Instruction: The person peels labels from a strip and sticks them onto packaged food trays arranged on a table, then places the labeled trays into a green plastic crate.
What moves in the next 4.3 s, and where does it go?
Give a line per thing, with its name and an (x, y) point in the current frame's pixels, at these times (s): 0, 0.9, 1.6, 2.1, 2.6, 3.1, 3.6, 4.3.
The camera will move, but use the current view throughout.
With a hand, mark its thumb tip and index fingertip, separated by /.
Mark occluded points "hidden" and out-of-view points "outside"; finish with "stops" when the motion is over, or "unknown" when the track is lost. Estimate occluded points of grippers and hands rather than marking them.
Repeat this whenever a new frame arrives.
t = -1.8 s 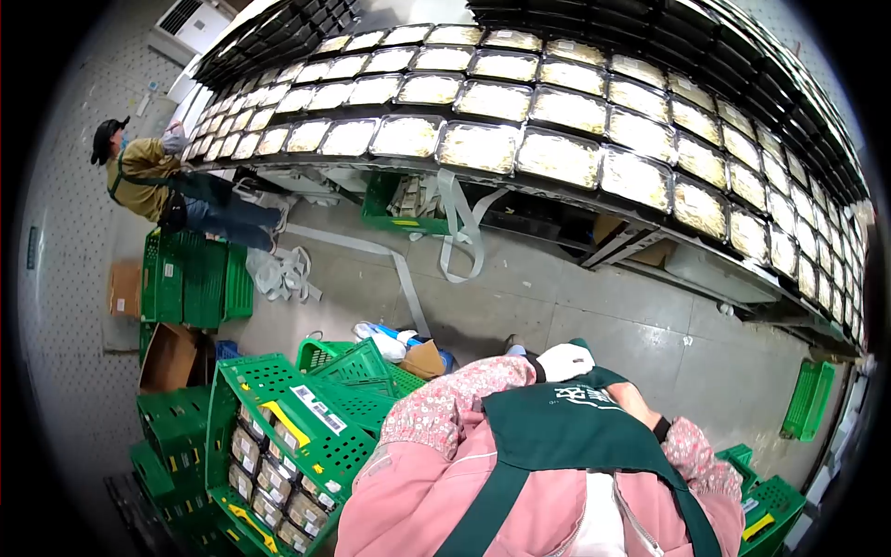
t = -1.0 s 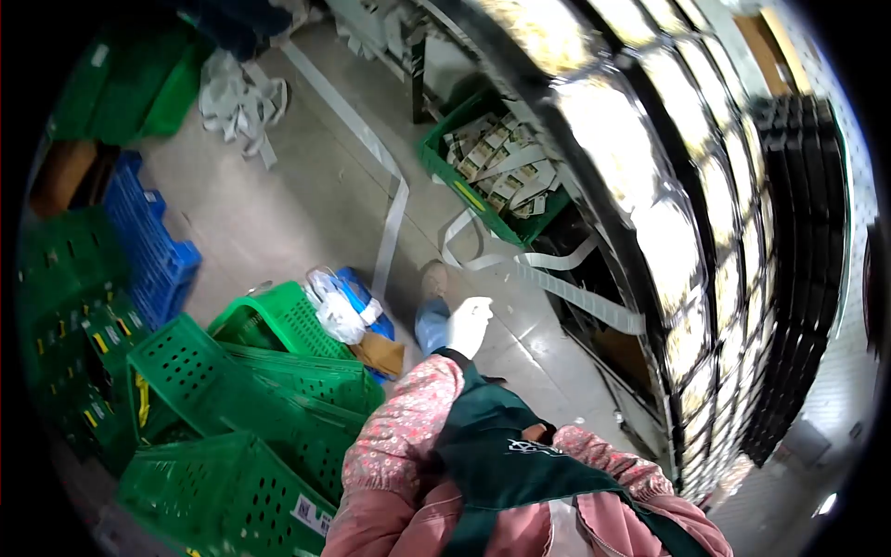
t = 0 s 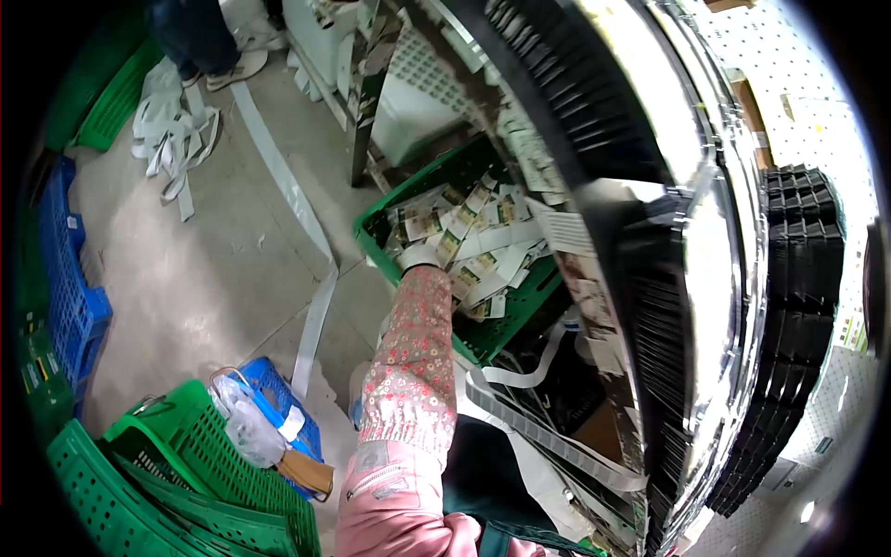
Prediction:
long strip of labels: (452, 237) (441, 263) outside outside outside outside outside outside
left hand: (434, 249)/(421, 242) (428, 262)/(425, 258) outside outside outside outside outside outside
right hand: (568, 498)/(552, 497) (613, 551)/(591, 545) outside outside outside outside outside outside

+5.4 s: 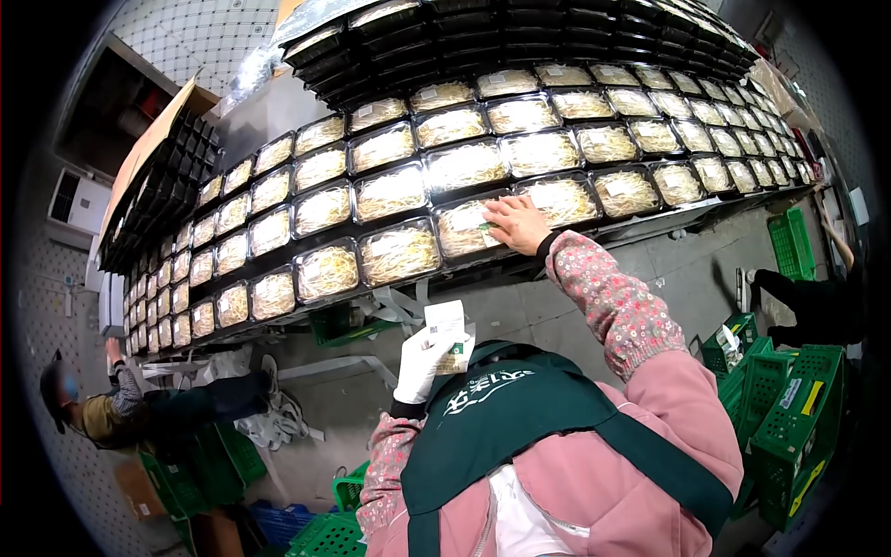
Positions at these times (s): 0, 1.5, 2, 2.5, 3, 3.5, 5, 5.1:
long strip of labels: (448, 337) (483, 256) (475, 265) (474, 268) (479, 263) hidden hidden (483, 240)
green and white label: (490, 230) (488, 231) (482, 232) (487, 228) (493, 230) (491, 226) (525, 187) (527, 200)
left hand: (452, 337)/(455, 328) (466, 266)/(465, 258) (465, 270)/(464, 261) (465, 270)/(462, 264) (470, 265)/(465, 262) (468, 265)/(464, 261) (480, 260)/(473, 256) (467, 259)/(464, 257)
right hand: (494, 227)/(489, 209) (499, 203)/(502, 203) (496, 205)/(502, 205) (501, 207)/(500, 206) (500, 212)/(501, 211) (496, 212)/(506, 201) (542, 170)/(541, 173) (534, 173)/(535, 180)

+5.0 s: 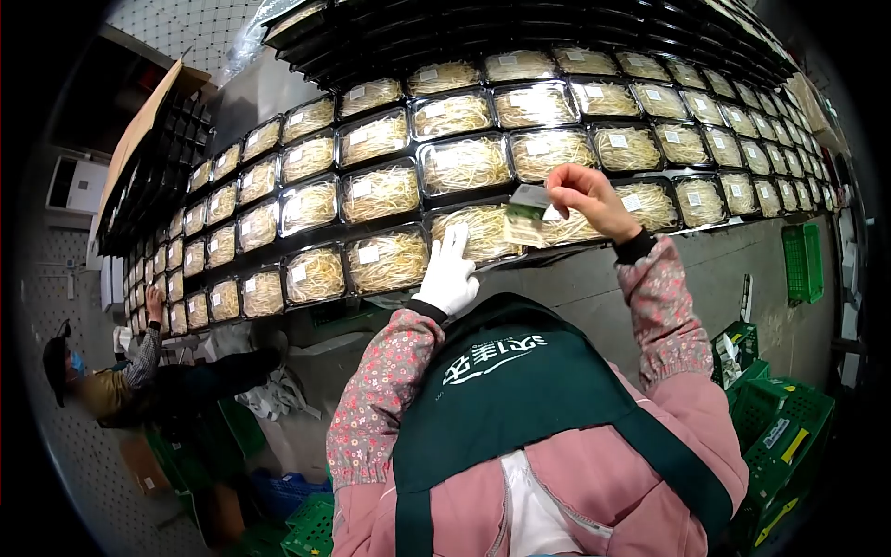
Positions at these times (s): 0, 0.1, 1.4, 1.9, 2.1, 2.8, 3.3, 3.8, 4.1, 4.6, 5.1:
long strip of labels: hidden (477, 261) (416, 303) (387, 319) (388, 318) (341, 304) (372, 294) (335, 235) (358, 233) (340, 193) (354, 180)
green and white label: (526, 216) (527, 230) (487, 227) stops
green and white label: hidden hidden hidden (405, 301) (404, 292) (409, 258) stops
green and white label: hidden hidden hidden hidden hidden hidden (371, 260) (392, 189) stops
green and white label: hidden hidden hidden hidden hidden hidden hidden hidden (361, 192) (379, 136) (380, 134)
left hand: (472, 279)/(466, 273) (457, 282)/(455, 279) (406, 292)/(411, 282) (374, 293)/(378, 304) (394, 307)/(370, 271) (335, 308)/(342, 296) (376, 300)/(373, 272) (341, 257)/(344, 240) (365, 202)/(354, 179) (349, 214)/(352, 205) (359, 153)/(351, 142)
right hand: (548, 200)/(547, 202) (538, 202)/(539, 209) (414, 290)/(397, 266) (381, 294)/(385, 282) (388, 302)/(390, 295) (382, 251)/(377, 219) (354, 229)/(357, 226) (383, 174)/(382, 145) (351, 177)/(357, 173) (376, 131)/(377, 119) (348, 137)/(353, 138)

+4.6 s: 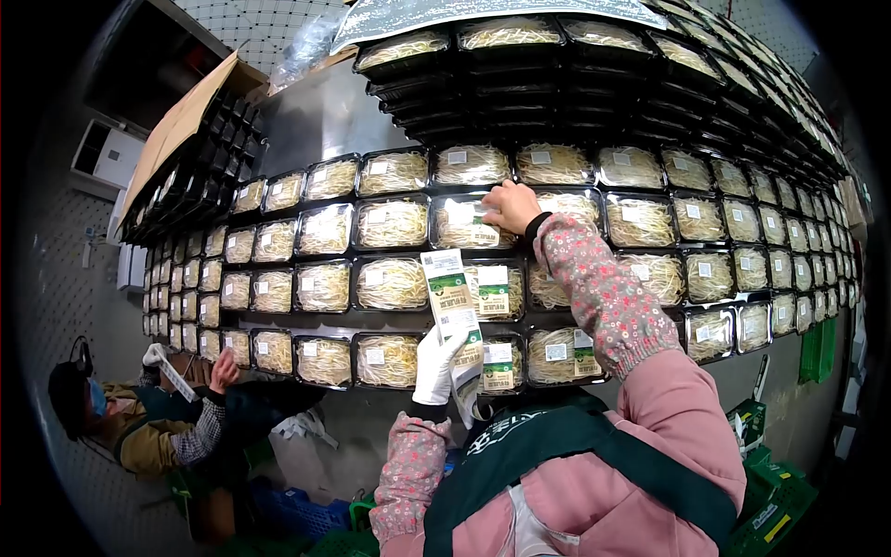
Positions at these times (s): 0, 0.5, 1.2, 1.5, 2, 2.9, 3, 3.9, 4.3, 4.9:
long strip of labels: (452, 304) (477, 301) (418, 254) (405, 272) (334, 355) (374, 352) (385, 343) (350, 405) (378, 375) (343, 345)
green and white label: hidden (477, 259) (484, 161) stops
green and white label: hidden hidden hidden (414, 282) (405, 166) stops
green and white label: hidden hidden hidden hidden hidden hidden hidden (367, 388) (381, 359) (403, 224)
left hand: (464, 333)/(463, 318) (489, 273)/(472, 246) (430, 269)/(432, 259) (403, 274)/(409, 268) (320, 344)/(319, 335) (379, 345)/(372, 331) (395, 342)/(388, 327) (346, 386)/(338, 354) (383, 358)/(343, 325) (351, 347)/(342, 330)
right hand: (485, 220)/(485, 203) (478, 250)/(479, 246) (469, 166)/(476, 136) (424, 297)/(414, 286) (403, 171)/(405, 166) (387, 216)/(381, 198) (383, 281)/(369, 262) (362, 381)/(369, 380) (381, 360)/(380, 353) (397, 216)/(407, 209)

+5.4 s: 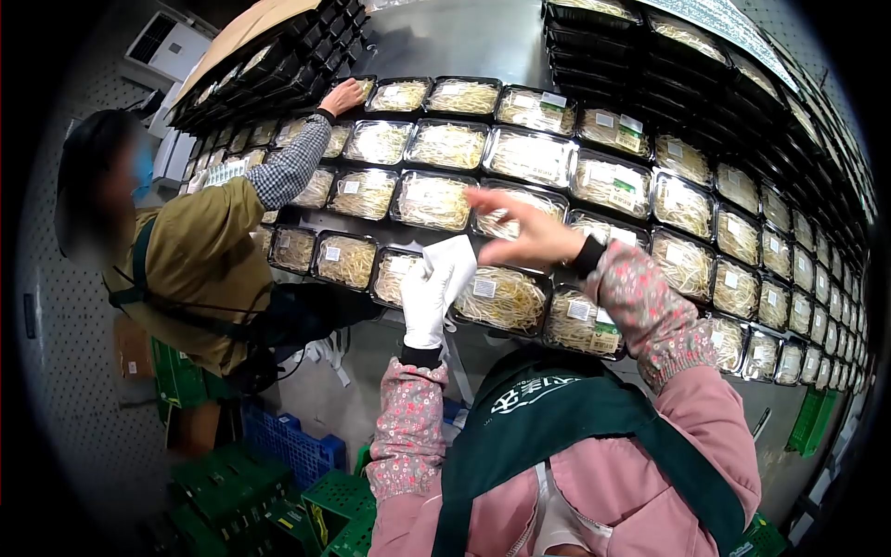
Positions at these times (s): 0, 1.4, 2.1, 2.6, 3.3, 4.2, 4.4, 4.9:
long strip of labels: (451, 267) (323, 545) (573, 418) (560, 426) (484, 348) (478, 360) (511, 356) (614, 387)
green and white label: hidden hidden hidden (542, 364) (534, 220) stops
right hand: (487, 255)/(470, 197) (451, 441)/(434, 430) (596, 430)/(593, 414) (573, 377)/(572, 369) (517, 259)/(522, 228) (525, 306)/(535, 284) (535, 320)/(541, 294) (698, 306)/(697, 300)

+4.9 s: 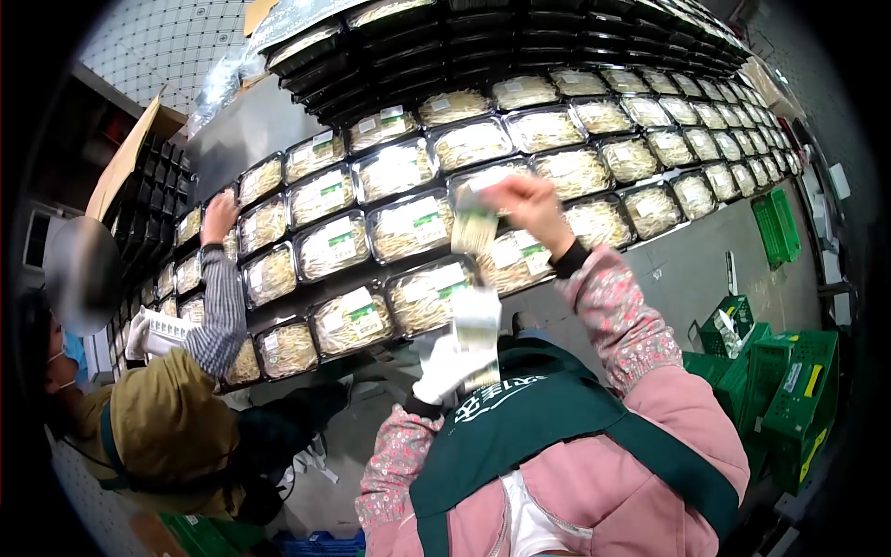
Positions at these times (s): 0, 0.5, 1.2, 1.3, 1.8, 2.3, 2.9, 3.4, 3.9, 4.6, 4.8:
long strip of labels: (476, 334) (534, 279) (562, 232) (569, 241) (514, 193) (503, 188) (542, 144) (628, 153) (605, 145) (628, 195) (612, 191)
green and white label: (475, 223) (512, 187) (515, 182) (515, 182) (515, 182) (515, 182) (515, 182) (515, 182) (515, 182) hidden hidden
green and white label: hidden hidden (504, 132) (490, 132) (486, 138) stops
green and white label: hidden hidden hidden hidden (495, 168) (474, 81) (469, 102) stops
green and white label: hidden hidden hidden hidden hidden hidden (523, 125) (548, 76) (530, 91) stops
green and white label: hidden hidden hidden hidden hidden hidden hidden (625, 135) (590, 122) (566, 116) (567, 123)
left hand: (490, 353)/(488, 334) (562, 288)/(552, 274) (575, 250)/(565, 240) (584, 258)/(574, 249) (523, 199)/(508, 190) (520, 202)/(515, 195) (555, 154)/(539, 144) (636, 167)/(626, 164) (624, 161)/(613, 158) (654, 218)/(642, 212) (641, 212)/(629, 205)
right hand: (483, 208)/(480, 205) (517, 179)/(515, 144) (512, 117)/(509, 118) (493, 118)/(493, 117) (507, 128)/(492, 123) (476, 70)/(477, 72) (531, 94)/(518, 97) (557, 62)/(554, 65) (570, 79)/(560, 74) (569, 106)/(569, 108) (571, 123)/(570, 105)

